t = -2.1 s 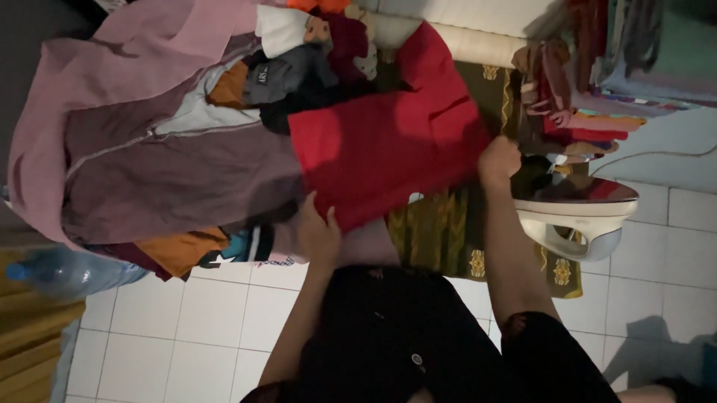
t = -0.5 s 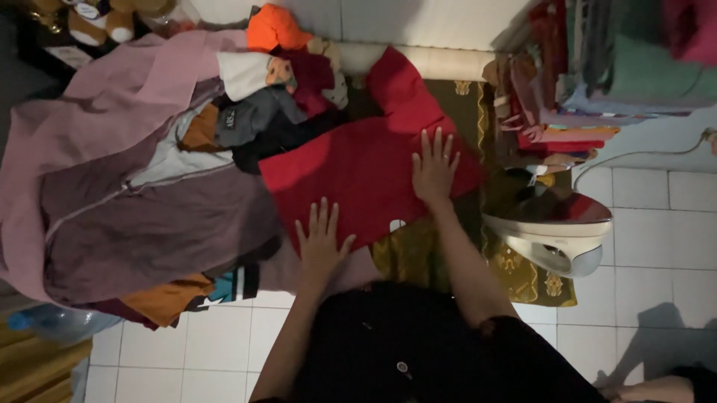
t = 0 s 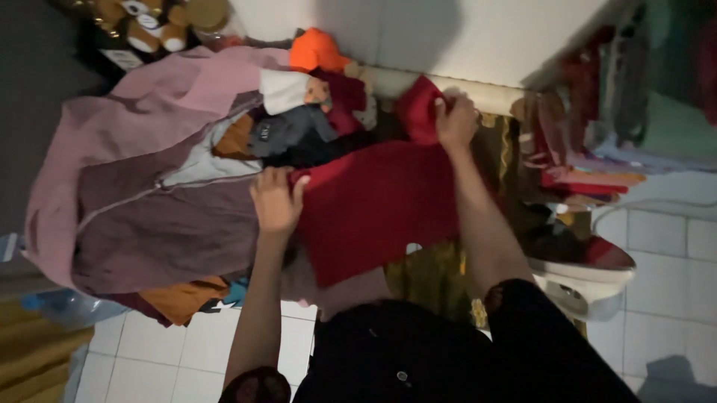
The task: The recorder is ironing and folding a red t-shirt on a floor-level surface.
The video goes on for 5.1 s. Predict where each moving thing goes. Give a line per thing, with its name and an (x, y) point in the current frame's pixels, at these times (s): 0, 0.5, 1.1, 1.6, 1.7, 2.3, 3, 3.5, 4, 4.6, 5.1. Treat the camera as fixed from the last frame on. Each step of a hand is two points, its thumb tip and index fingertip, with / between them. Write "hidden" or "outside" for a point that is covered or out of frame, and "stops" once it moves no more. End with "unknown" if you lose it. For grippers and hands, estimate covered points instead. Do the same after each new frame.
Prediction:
red t-shirt: (381, 201) (373, 188) (382, 192) (379, 208) (380, 209) (375, 198) (381, 189) (377, 195) (381, 187) (385, 213) (385, 210)
left hand: (303, 175)/(287, 164) (294, 169)/(283, 169) (300, 175)/(293, 170) (282, 176)/(276, 165) (305, 180)/(304, 172) (431, 197)/(432, 177) (430, 224)/(439, 207) (343, 208)/(335, 175) (310, 168)/(298, 159) (307, 235)/(313, 226) (316, 198)/(305, 195)
right hand: (436, 98)/(447, 90) (441, 82)/(447, 81) (436, 103)/(434, 99) (455, 130)/(453, 104) (457, 137)/(453, 117) (456, 190)/(459, 176) (444, 205)/(468, 189) (408, 166)/(428, 141) (422, 93)/(410, 66) (457, 223)/(459, 207) (464, 140)/(475, 151)

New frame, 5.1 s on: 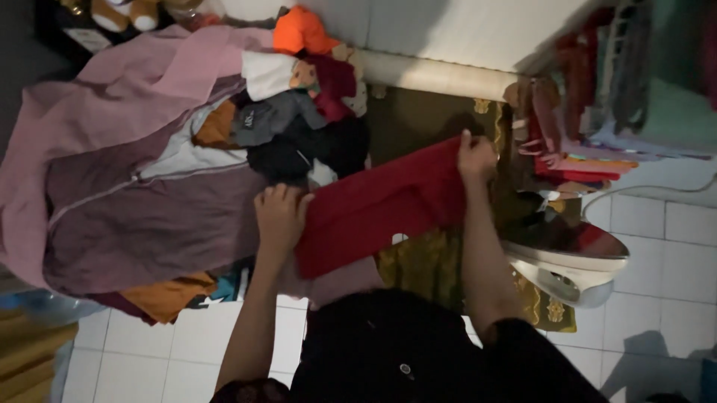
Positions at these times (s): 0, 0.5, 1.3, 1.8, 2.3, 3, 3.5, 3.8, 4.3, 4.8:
red t-shirt: (383, 205) (387, 201) (396, 201) (382, 209) (382, 211) (376, 209) (377, 210) (373, 217) (370, 208) (375, 205)
left hand: (311, 196)/(299, 192) (299, 197)/(290, 201) (387, 215)/(396, 186) (426, 228)/(439, 216) (431, 232)/(454, 206) (430, 188)/(420, 170) (426, 191)/(430, 164) (422, 202)/(411, 169) (304, 238)/(309, 213) (312, 247)/(304, 242)
right hand: (465, 129)/(475, 141) (458, 123)/(466, 133) (448, 212)/(475, 199) (456, 227)/(472, 215) (456, 227)/(483, 211) (455, 153)/(461, 151) (452, 156)/(460, 149) (438, 161)/(450, 141) (451, 147)/(464, 154) (450, 150)/(467, 155)

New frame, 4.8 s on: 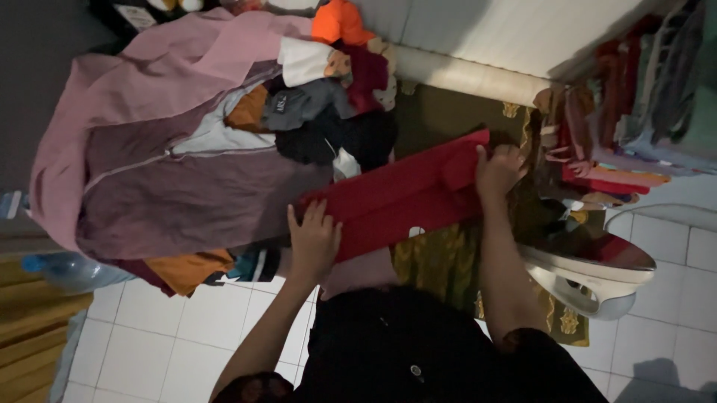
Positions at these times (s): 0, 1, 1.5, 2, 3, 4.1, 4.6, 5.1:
red t-shirt: (401, 194) (408, 194) (403, 212) (386, 212) (405, 216) (405, 226) (404, 202) (400, 207)
white clothes iron: (588, 278) (588, 278) (588, 278) (511, 240) (479, 178) (413, 190) (579, 247) (570, 261)
left hand: (338, 228)/(330, 222) (335, 218)/(302, 216) (323, 225)/(300, 213) (433, 224)/(429, 195) (355, 198)/(344, 179) (322, 209)/(308, 196) (341, 223)/(329, 220) (333, 226)/(319, 208)
right hand: (480, 146)/(497, 153) (337, 223)/(358, 182) (635, 347)/(706, 352) (517, 232)/(540, 205) (489, 163)/(490, 128) (447, 192)/(439, 176) (595, 268)/(610, 268) (557, 282)/(611, 315)

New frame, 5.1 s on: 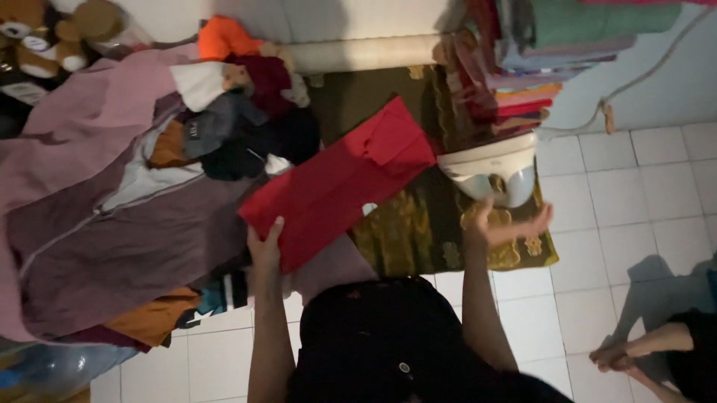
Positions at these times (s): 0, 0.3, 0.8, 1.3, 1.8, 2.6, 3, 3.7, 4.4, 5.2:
red t-shirt: (338, 182) (326, 194) (359, 165) (363, 162) (364, 159) (368, 165) (369, 171) (374, 172) (371, 167) (379, 161)
white clothes iron: (493, 170) (493, 170) (493, 170) (493, 170) (493, 170) (493, 170) (493, 170) (493, 170) (445, 159) (374, 177)
left hand: (280, 219)/(265, 209) (273, 228)/(251, 215) (349, 184)/(323, 163) (368, 180)/(355, 155) (369, 179)/(344, 153) (372, 222)/(363, 208) (367, 219)/(363, 209) (370, 189)/(345, 164) (366, 188)/(341, 165) (343, 185)/(330, 161)
right hand: (487, 194)/(538, 204) (327, 203)/(323, 163) (372, 171)/(340, 151) (397, 145)/(384, 141) (401, 153)/(393, 125) (356, 159)/(351, 138) (355, 160)/(350, 140) (369, 174)/(368, 153) (458, 179)/(476, 151) (378, 150)/(359, 129)

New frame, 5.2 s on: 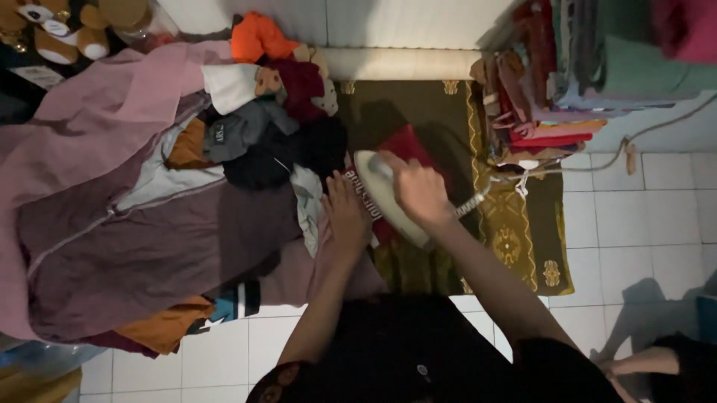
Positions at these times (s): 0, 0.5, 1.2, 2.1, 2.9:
red t-shirt: (398, 179) (389, 185) (420, 184) (429, 198) (419, 206)
white clothes iron: (392, 197) (431, 180) (515, 231) (515, 231) (434, 186)
left hand: (358, 201)/(346, 175) (360, 196)/(349, 174) (386, 188)/(387, 173) (392, 231)/(380, 212) (387, 236)/(379, 234)
right hand: (400, 172)/(382, 149) (452, 163)/(443, 127) (443, 198)/(467, 169) (479, 254)/(502, 235) (461, 188)/(449, 174)

